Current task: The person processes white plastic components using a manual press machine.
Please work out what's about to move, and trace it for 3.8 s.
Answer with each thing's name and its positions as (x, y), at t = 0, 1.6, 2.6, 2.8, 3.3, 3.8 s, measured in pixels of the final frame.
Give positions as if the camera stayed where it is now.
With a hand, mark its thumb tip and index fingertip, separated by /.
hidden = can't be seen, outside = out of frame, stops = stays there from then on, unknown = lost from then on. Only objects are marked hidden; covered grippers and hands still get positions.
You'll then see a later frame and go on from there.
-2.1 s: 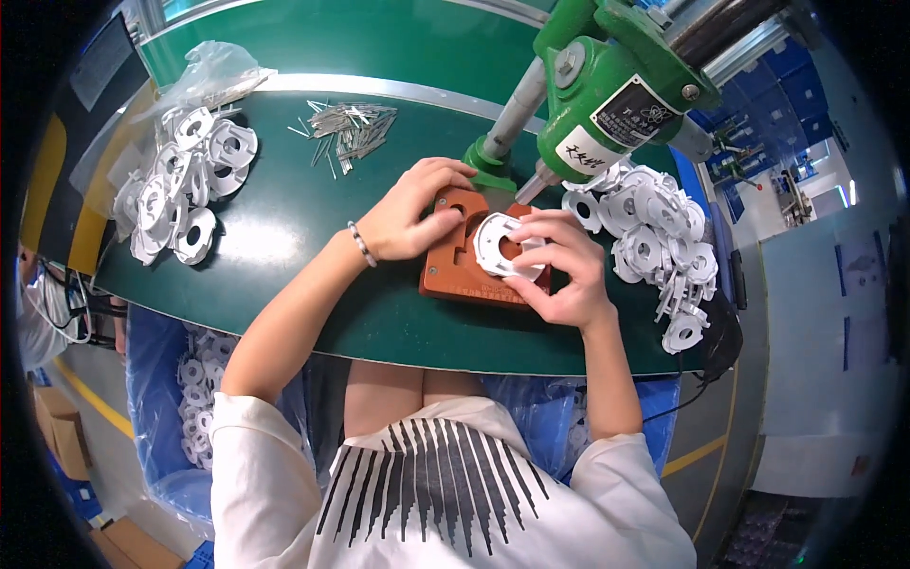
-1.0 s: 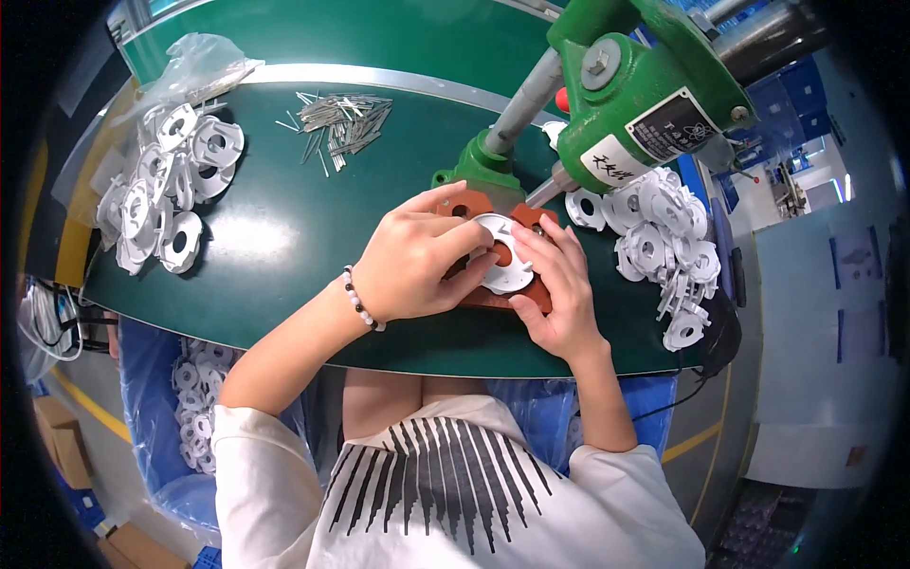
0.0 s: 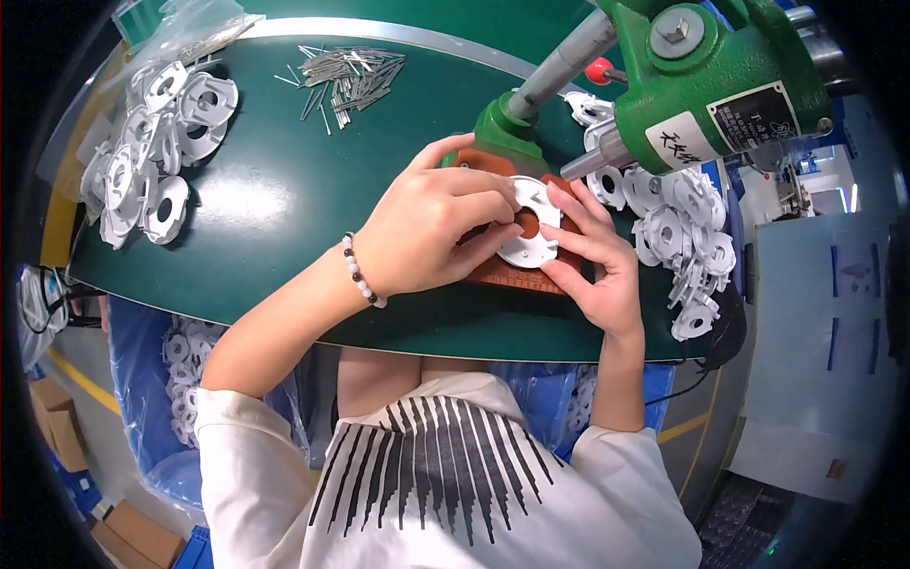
left hand: (503, 231)/(503, 224) (499, 207)/(498, 185) (314, 126)/(319, 121) (317, 127)/(321, 125) (520, 165)/(512, 151) (517, 181)/(511, 165)
right hand: (540, 272)/(541, 234) (526, 261)/(517, 228) (576, 316)/(569, 305) (573, 316)/(566, 305) (568, 313)/(564, 304) (566, 311)/(561, 302)

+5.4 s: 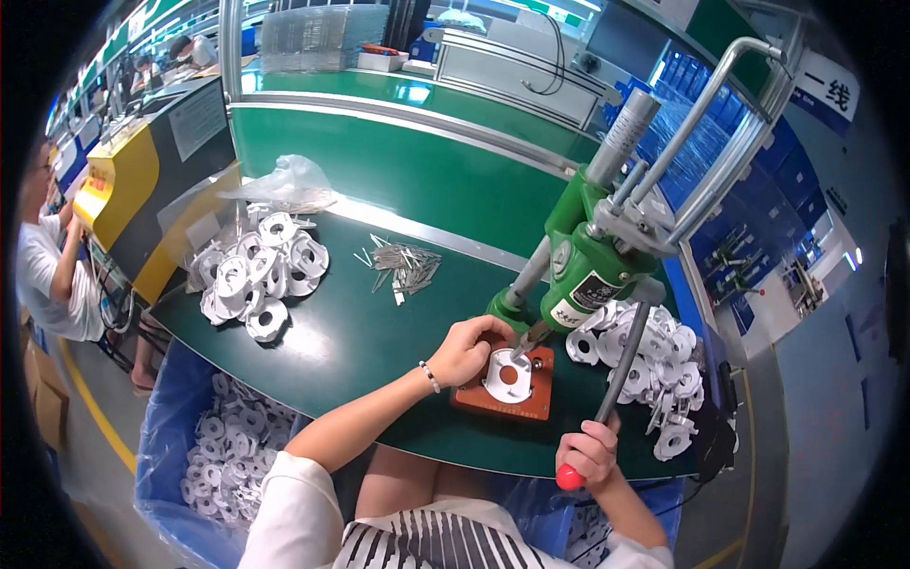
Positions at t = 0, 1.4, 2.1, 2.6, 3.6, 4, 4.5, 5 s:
white plastic ring plate: hidden hidden hidden (514, 376) (514, 370) (497, 371) stops
left hand: (476, 347)/(507, 334) (218, 204)/(205, 191) (414, 254)/(417, 238) (399, 261)/(404, 249) (404, 264)/(409, 249) (384, 259)/(390, 242) (375, 263)/(374, 248) (374, 280)/(372, 271)
right hand: (556, 439)/(559, 455) (608, 406)/(616, 400) (633, 386)/(638, 386) (512, 408)/(521, 401) (523, 342)/(525, 342) (501, 355)/(512, 343) (456, 404)/(482, 348) (462, 407)/(486, 351)

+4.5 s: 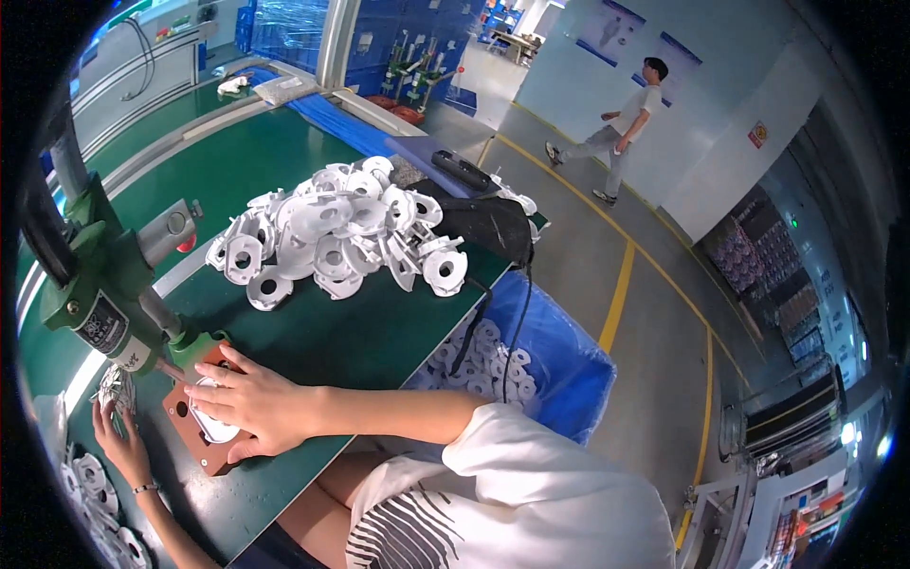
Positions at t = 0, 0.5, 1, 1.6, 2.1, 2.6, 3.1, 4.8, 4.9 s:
thin metal pin: hidden hidden hidden (132, 398) (137, 391) (150, 394) (204, 373) (204, 366) (206, 366)
left hand: (117, 411)/(106, 401) (130, 423)/(122, 419) (135, 416)/(128, 415) (134, 404)/(130, 405) (136, 402)/(137, 395) (150, 405)/(148, 390) (200, 379)/(195, 373) stops
right hand: (235, 461)/(196, 399) (238, 461)/(199, 399) (249, 448)/(214, 394) (246, 451)/(216, 394) (251, 447)/(216, 397) (251, 446)/(215, 400) (245, 406)/(234, 382) (222, 181)/(206, 189) (228, 180)/(206, 172)

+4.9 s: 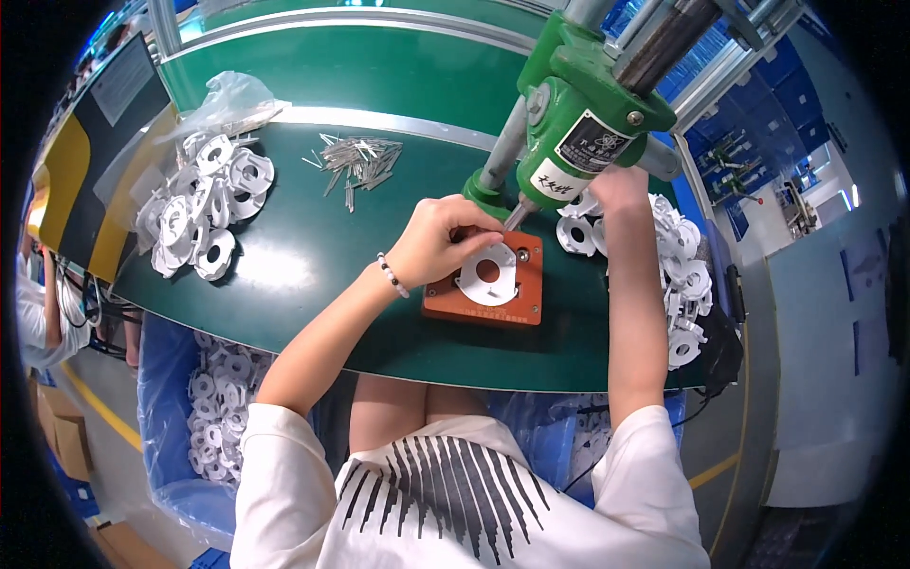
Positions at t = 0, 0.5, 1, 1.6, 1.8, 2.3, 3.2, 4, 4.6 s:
white plastic ring plate: (488, 272) (488, 272) (488, 272) (487, 272) (490, 271) (253, 170) hidden hidden hidden
white plastic ring plate: (576, 235) (576, 235) (576, 235) (576, 235) (576, 235) (576, 235) (575, 258) (501, 263) (499, 267)
press lever with red knob: hidden hidden (736, 446) outside hidden hidden hidden hidden hidden
left hand: (492, 239)/(495, 231) (467, 219)/(483, 196) (469, 226)/(483, 212) (483, 257)/(492, 233) (490, 271)/(503, 236) (277, 156)/(271, 128) (416, 187)/(425, 170) (409, 180)/(413, 163) (401, 176)/(404, 160)
right hand: (613, 136)/(601, 112) (649, 45)/(634, 45) (765, 295)/(758, 320) (699, 12)/(677, 15) (602, 106)/(584, 118) (594, 256)/(600, 246) (572, 290)/(574, 284) (527, 245)/(519, 231) (492, 296)/(505, 252)

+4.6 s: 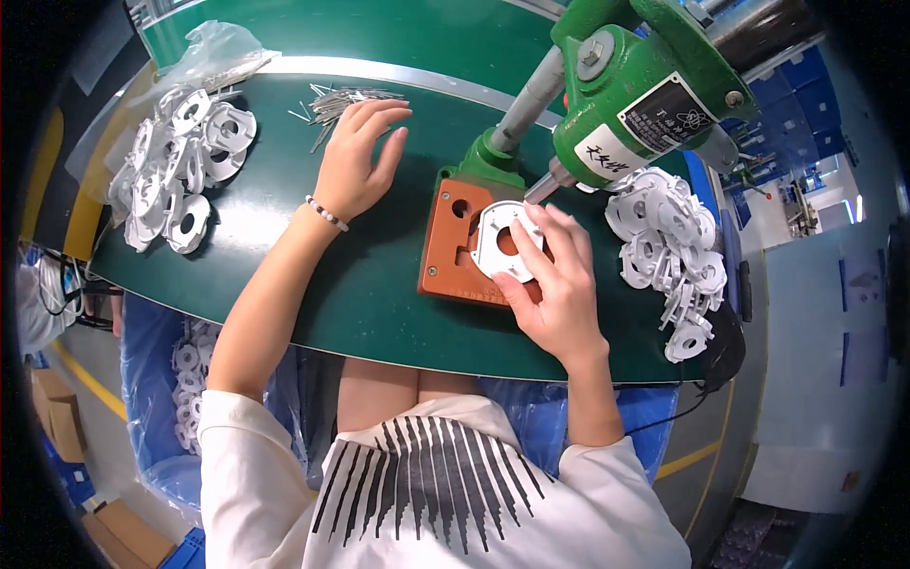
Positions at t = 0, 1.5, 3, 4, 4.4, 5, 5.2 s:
white plastic ring plate: (509, 242) (497, 246) stops
left hand: (400, 131)/(405, 113) (398, 131)/(402, 113) (358, 139)/(352, 130) (496, 209)/(491, 199) (497, 212)/(492, 202) unknown
right hand: (499, 274)/(518, 226) (479, 279)/(507, 230) (569, 214)/(564, 218) (521, 267)/(526, 255) stops

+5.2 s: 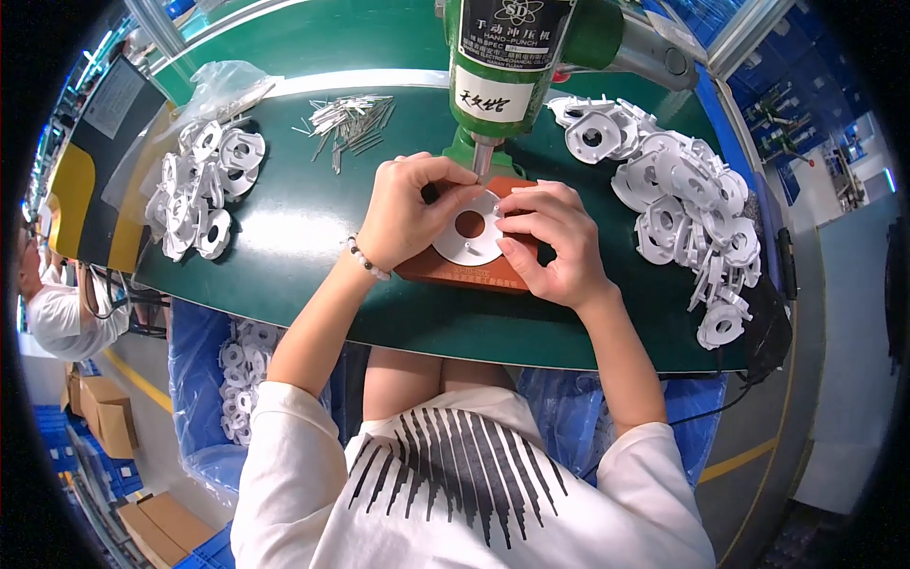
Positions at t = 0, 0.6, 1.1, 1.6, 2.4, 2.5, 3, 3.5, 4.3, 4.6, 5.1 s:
white plastic ring plate: (469, 225) (471, 226) (471, 226) (471, 226) (461, 221) (455, 211) (293, 182) hidden hidden hidden hidden
white plastic ring plate: (591, 137) (591, 137) (591, 137) (591, 137) (591, 137) (591, 137) (591, 137) (592, 137) (499, 222) (493, 227) (481, 218)
press lever with red knob: (559, 77) hidden hidden (569, 461) (565, 90) (561, 73) stops
left hand: (476, 193)/(471, 182) (476, 192)/(473, 184) (446, 183)/(474, 149) (445, 185)/(484, 163) (439, 207)/(446, 178) (431, 190)/(435, 162) (283, 169)/(275, 151) (286, 151)/(283, 128) (358, 169)/(367, 146) stops
right hand: (504, 241)/(507, 230) (630, 50)/(589, 40) outside (706, 310)/(684, 337) (586, 71)/(557, 90) (602, 118)/(571, 149) (580, 193)/(590, 188) (589, 145)/(605, 106) (510, 183)/(528, 198) (507, 237)/(523, 239) (445, 268)/(446, 220)

